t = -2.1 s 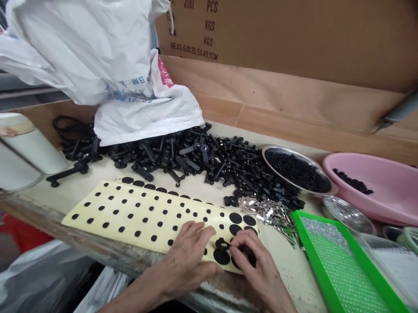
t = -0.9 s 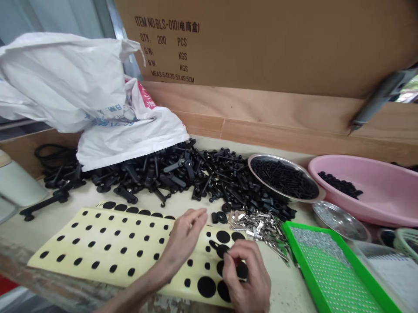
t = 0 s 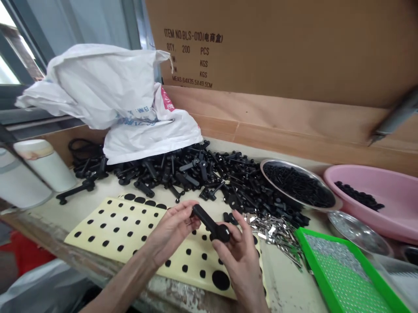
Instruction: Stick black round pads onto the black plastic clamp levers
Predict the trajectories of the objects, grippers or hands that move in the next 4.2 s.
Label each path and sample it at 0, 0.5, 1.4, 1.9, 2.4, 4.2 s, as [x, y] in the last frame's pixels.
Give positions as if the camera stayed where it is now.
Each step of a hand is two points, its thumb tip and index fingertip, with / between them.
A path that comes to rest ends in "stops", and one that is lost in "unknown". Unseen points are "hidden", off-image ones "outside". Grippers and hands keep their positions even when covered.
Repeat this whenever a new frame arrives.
black round adhesive pad: [231, 209] [211, 227] [199, 235] [199, 236] [199, 236] hidden
black plastic clamp lever: [210, 223] [188, 224] [189, 225] [189, 226] [189, 226] hidden
left hand: [196, 212]/[201, 208] [189, 221]/[195, 221] [191, 223]/[197, 222] [191, 225]/[196, 222] [196, 234]/[195, 222] unknown
right hand: [218, 238]/[233, 214] [222, 228]/[223, 239] [205, 231]/[206, 243] [206, 233]/[207, 242] [216, 235]/[212, 229] [231, 282]/[230, 282]

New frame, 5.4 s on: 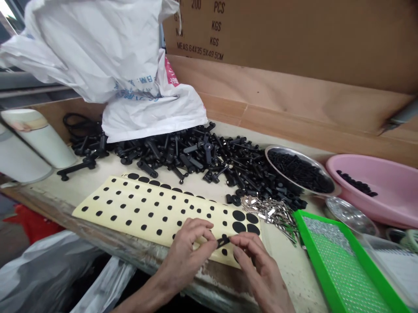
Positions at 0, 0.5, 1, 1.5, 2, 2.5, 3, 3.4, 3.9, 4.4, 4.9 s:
black round adhesive pad: [223, 241] [221, 222] [227, 215] [210, 211] [213, 209] [204, 215] [214, 214] [203, 216] stops
black plastic clamp lever: [178, 174] [178, 174] [181, 173] [195, 204] stops
left hand: [214, 242]/[216, 251] [216, 217]/[215, 226] [178, 175]/[185, 175] [197, 193]/[199, 201] [199, 200]/[203, 205] stops
right hand: [236, 247]/[231, 243] [231, 223]/[231, 233] [236, 220]/[235, 224] [218, 213]/[217, 223] [219, 213]/[218, 221] [211, 215]/[211, 226] [221, 215]/[220, 225] [211, 215]/[210, 225] stops

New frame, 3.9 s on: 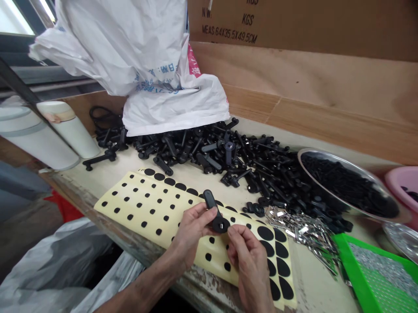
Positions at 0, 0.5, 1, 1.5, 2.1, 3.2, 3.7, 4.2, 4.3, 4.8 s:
black round adhesive pad: [221, 225] [221, 225] [221, 227] [221, 227] [222, 224] [218, 227] [218, 222] [212, 223] [213, 220] [215, 224]
small black plastic cap: hidden hidden hidden hidden hidden hidden hidden hidden [250, 205] [263, 205]
left hand: [218, 207]/[220, 213] [217, 208]/[220, 214] [219, 209]/[221, 213] [216, 209]/[222, 211] [220, 220]/[222, 210] [215, 219]/[214, 208] [216, 215]/[216, 207] [213, 209]/[213, 210] [212, 208]/[213, 209] [217, 210]/[216, 208]
right hand: [230, 227]/[229, 237] [230, 226]/[229, 236] [230, 226]/[229, 237] [231, 227]/[231, 239] [231, 226]/[230, 239] [244, 228]/[235, 220] [229, 245]/[229, 217] [234, 244]/[220, 217] [252, 218]/[240, 209] [266, 203]/[257, 198]

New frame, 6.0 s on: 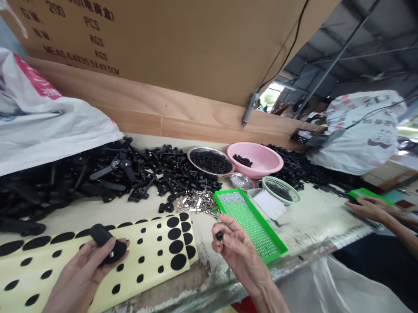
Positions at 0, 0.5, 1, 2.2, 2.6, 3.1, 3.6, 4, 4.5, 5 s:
small black plastic cap: [219, 236] [328, 232] hidden hidden hidden hidden hidden hidden hidden hidden
right hand: [223, 236]/[220, 218] [347, 220]/[341, 215] [186, 237]/[186, 229] [171, 231]/[169, 222] [179, 227]/[177, 225] [178, 222]/[177, 225] [179, 222]/[176, 222] [177, 224]/[175, 228] [180, 224]/[176, 229] [183, 223]/[182, 226]

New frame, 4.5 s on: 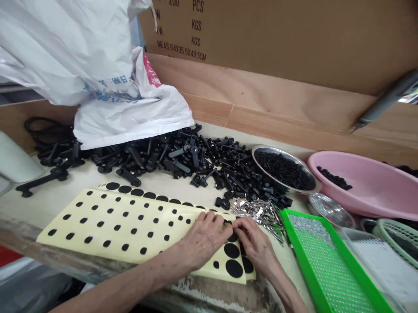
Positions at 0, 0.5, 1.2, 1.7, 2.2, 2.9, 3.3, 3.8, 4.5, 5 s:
black round adhesive pad: [229, 223] [237, 222] [210, 216] [196, 219] [200, 207] [205, 191] [192, 221] [183, 224] stops
black plastic clamp lever: [129, 177] [129, 177] [129, 177] [129, 177] [141, 191] [181, 215] stops
left hand: [214, 233]/[227, 228] [219, 223]/[229, 221] [206, 217]/[204, 221] [185, 211]/[191, 209] [137, 182]/[143, 184] [177, 213]/[184, 208] stops
right hand: [238, 226]/[234, 229] [247, 229]/[244, 231] [224, 218]/[224, 211] unknown

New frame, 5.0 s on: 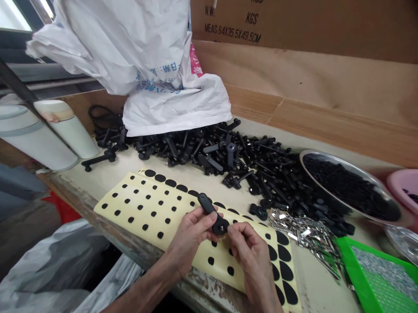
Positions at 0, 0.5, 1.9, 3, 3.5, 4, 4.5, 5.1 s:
black round adhesive pad: hidden hidden [268, 251] [275, 257] [274, 252] [257, 227] [271, 226] [264, 200]
black plastic clamp lever: hidden hidden hidden hidden hidden hidden [231, 185] [236, 220]
left hand: [217, 213]/[220, 210] [221, 223]/[220, 212] [180, 258]/[190, 235] [260, 270]/[268, 254] [267, 247]/[267, 257] [251, 227]/[249, 238] [235, 190]/[235, 190] [227, 215]/[234, 214]
right hand: [230, 225]/[230, 237] [230, 227]/[230, 239] [285, 261]/[278, 251] [288, 270]/[286, 277] [292, 257]/[285, 260] [268, 230]/[265, 239] [282, 240]/[280, 245] [249, 234]/[259, 211]

